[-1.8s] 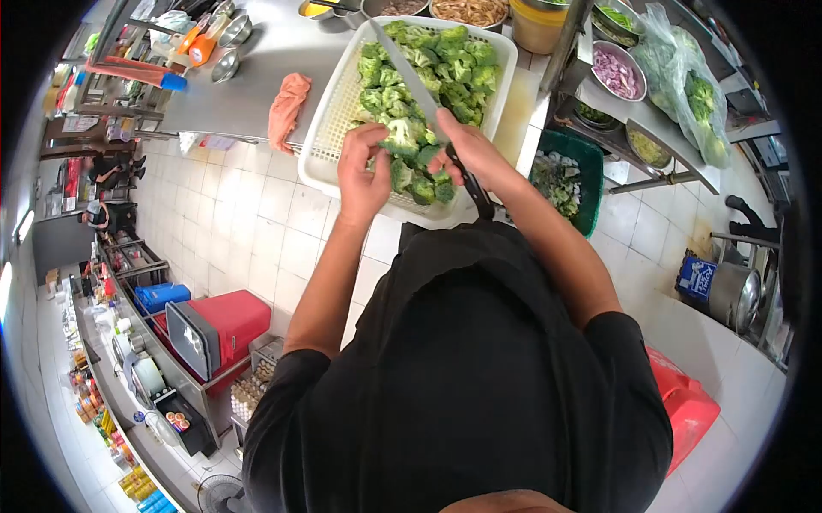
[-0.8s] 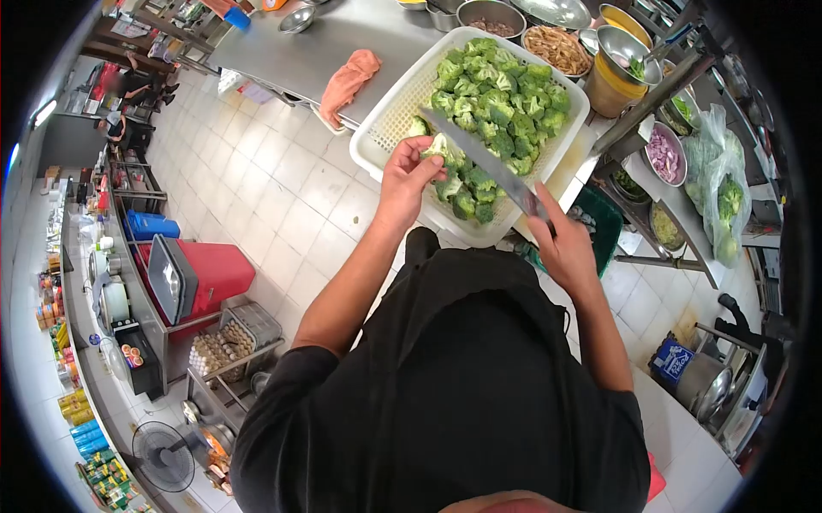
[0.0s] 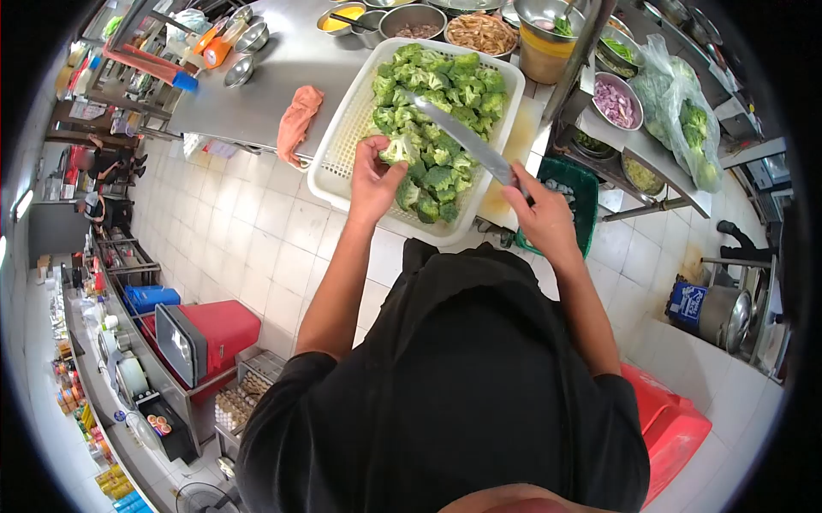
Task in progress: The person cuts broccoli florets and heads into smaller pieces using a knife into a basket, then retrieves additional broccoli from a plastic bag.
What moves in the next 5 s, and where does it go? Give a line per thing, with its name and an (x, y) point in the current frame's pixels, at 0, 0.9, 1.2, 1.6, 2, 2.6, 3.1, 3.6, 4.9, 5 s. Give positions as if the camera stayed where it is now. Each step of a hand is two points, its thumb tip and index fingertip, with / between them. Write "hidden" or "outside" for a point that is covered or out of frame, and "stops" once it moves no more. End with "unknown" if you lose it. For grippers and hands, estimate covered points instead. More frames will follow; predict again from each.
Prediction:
long kitchen knife with black handle: (485, 154) (583, 245) (559, 188) (418, 145) (390, 146) (394, 155) (379, 157) (369, 159) (564, 186) (562, 193)
broccoli piece with pale stem: hidden (404, 192) (406, 185) (403, 174) (387, 180) (382, 179) (387, 181) (374, 182) hidden hidden
left hand: (402, 165)/(387, 141) (408, 193)/(402, 171) (401, 181)/(400, 167) (388, 167)/(392, 156) (375, 180)/(376, 166) (366, 186)/(372, 170) (378, 182)/(383, 167) (372, 183)/(373, 166) (402, 197)/(392, 184) (407, 200)/(397, 189)
right hand: (506, 191)/(518, 167) (579, 257)/(575, 266) (568, 222)/(550, 239) (446, 166)/(429, 165) (415, 170)/(406, 173) (416, 183)/(403, 180) (400, 183)/(398, 163) (378, 171)/(383, 167) (572, 212)/(564, 217) (573, 213)/(564, 220)

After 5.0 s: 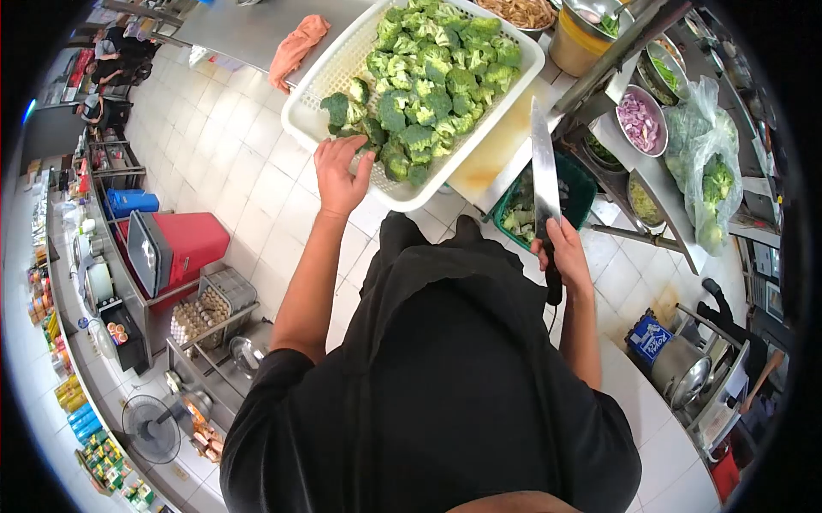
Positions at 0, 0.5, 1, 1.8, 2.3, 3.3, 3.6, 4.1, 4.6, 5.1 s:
long kitchen knife with black handle: (546, 192) (534, 211) (571, 297) (744, 213) (731, 195) (746, 204) (736, 234) (762, 283) (716, 226) (593, 111)
large broccoli head: (717, 181) (717, 181) (717, 181) (717, 181) (712, 189) (719, 193) (723, 194) (751, 243) (662, 222) (471, 153)
white plastic basket: (414, 94) (412, 90) (415, 84) (413, 80) (414, 79) (414, 82) (411, 82) (408, 78) (413, 82) (408, 91)
left hand: (371, 154)/(364, 140) (363, 156)/(364, 153) (359, 160)/(367, 150) (390, 169)/(387, 164) (416, 181)/(414, 179) (412, 184)/(411, 179) (402, 179)/(399, 173) (408, 176)/(403, 169) (414, 176)/(409, 171) (448, 240)/(459, 222)
right hand: (550, 217)/(539, 221) (527, 239)/(527, 239) (550, 317)/(557, 308) (718, 223)/(720, 224) (715, 207)/(716, 209) (723, 210)/(729, 214) (724, 213)/(726, 214) (752, 260)/(749, 263) (673, 239)/(679, 232) (494, 182)/(520, 162)

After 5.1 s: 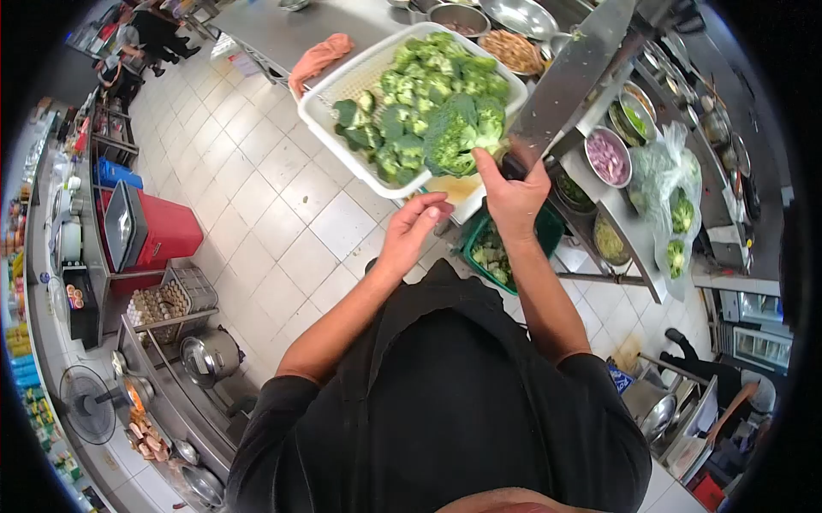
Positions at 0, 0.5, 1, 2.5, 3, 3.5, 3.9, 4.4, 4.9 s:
long kitchen knife with black handle: (555, 103) (391, 85) (430, 96) (381, 129) (386, 130) (382, 124) (386, 124) (389, 136) (385, 125)
large broccoli head: (462, 135) (361, 113) (366, 95) (368, 88) (361, 83) (364, 86) stops
left hand: (434, 207)/(443, 198) (362, 132)/(369, 135) (358, 100)/(350, 102) (351, 85)/(348, 86) (350, 88)/(333, 76) (353, 92)/(339, 79) (360, 90)/(347, 78) (360, 90)/(346, 77) (354, 101)/(347, 77)
right hand: (479, 152)/(499, 141) (370, 151)/(386, 135) (452, 142)/(448, 112) (400, 169)/(395, 131) (410, 175)/(400, 136) (410, 176)/(397, 136) (415, 173)/(398, 130) (406, 167)/(401, 128) (418, 177)/(398, 131)

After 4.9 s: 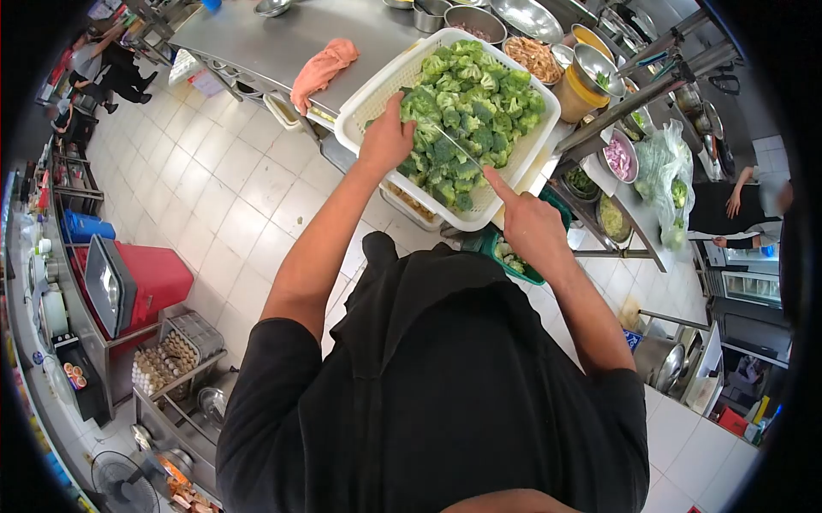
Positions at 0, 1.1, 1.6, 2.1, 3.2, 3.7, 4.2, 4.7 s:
long kitchen knife with black handle: (475, 160) (490, 151) (471, 120) (499, 112) (495, 163) (491, 152) (493, 154) (483, 160)
large broccoli head: (420, 112) (422, 113) (419, 113) (421, 109) (426, 124) (415, 121) (409, 94) (425, 94)
left hand: (412, 124)/(398, 96) (412, 127)/(398, 110) (410, 126)/(399, 116) (413, 130)/(403, 117) (408, 128)/(406, 114) (408, 116)/(399, 115) (389, 93)/(402, 96) (406, 97)/(412, 99)
right hand: (516, 217)/(492, 168) (529, 191)/(508, 154) (532, 144)/(490, 123) (537, 125)/(502, 104) (521, 205)/(509, 177) (521, 179)/(500, 188) (523, 196)/(517, 180) (513, 193)/(506, 177)

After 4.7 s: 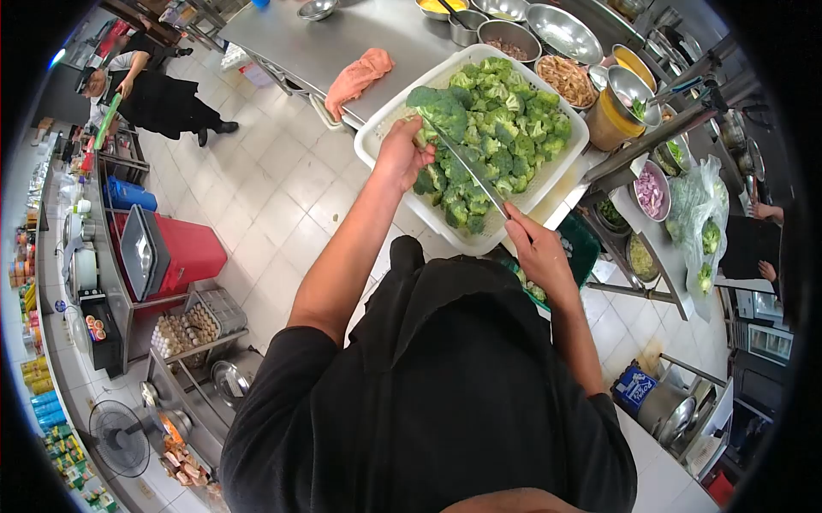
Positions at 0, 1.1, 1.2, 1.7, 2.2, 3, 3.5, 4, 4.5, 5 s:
long kitchen knife with black handle: (485, 187) (473, 186) (473, 184) (467, 178) (469, 177) (471, 179) (476, 182) (472, 193) (467, 193) (459, 187)
large broccoli head: (437, 115) (426, 109) (428, 110) (415, 116) (419, 123) (421, 119) (421, 127) (413, 120) (410, 118) (400, 124)
left hand: (417, 117)/(425, 120) (416, 119)/(408, 110) (419, 119)/(410, 112) (404, 125)/(395, 123) (406, 131)/(396, 126) (412, 135)/(403, 120) (410, 144)/(401, 127) (385, 120)/(397, 120) (387, 123)/(405, 124) (379, 129)/(393, 134)
right hand: (511, 224)/(510, 207) (499, 222)/(499, 201) (497, 217)/(498, 198) (480, 199)/(481, 186) (481, 193)/(484, 190) (491, 209)/(495, 194) (488, 186)/(485, 194) (489, 221)/(488, 208) (487, 220)/(488, 205) (477, 211)/(478, 195)

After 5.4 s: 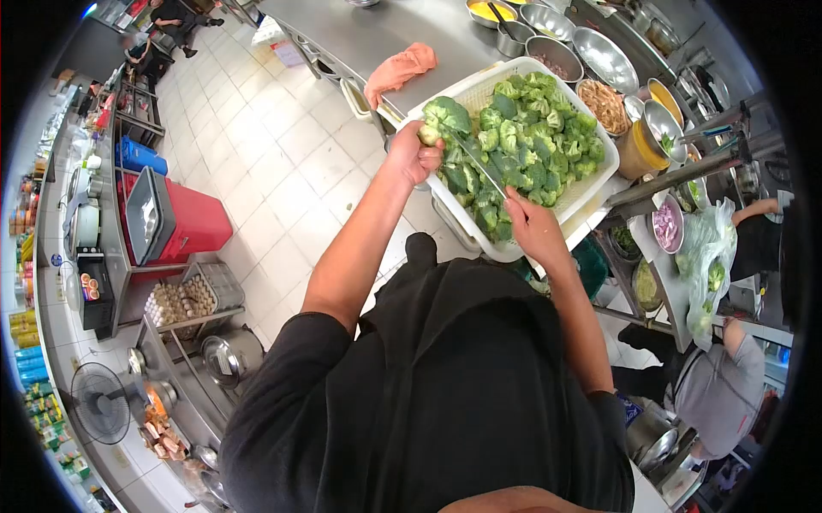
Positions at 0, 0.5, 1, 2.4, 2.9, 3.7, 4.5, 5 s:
long kitchen knife with black handle: (496, 186) (503, 189) (502, 179) (534, 205) (529, 211) (558, 221) (546, 221) (556, 238)
large broccoli head: (443, 121) (451, 125) (456, 123) (472, 135) (475, 143) (473, 141) (482, 133) (486, 139)
left hand: (425, 127)/(438, 130) (430, 126)/(443, 134) (438, 121)/(446, 130) (454, 140)/(451, 127) (460, 156)/(456, 145) (463, 149)/(454, 137) (459, 123)/(469, 132) (471, 132)/(470, 134)
right hand: (508, 200)/(508, 191) (522, 210)/(520, 199) (516, 201)/(516, 195) (547, 227)/(536, 235) (544, 232)/(540, 224) (573, 240)/(561, 261) (562, 247)/(546, 242) (565, 261)/(554, 259)

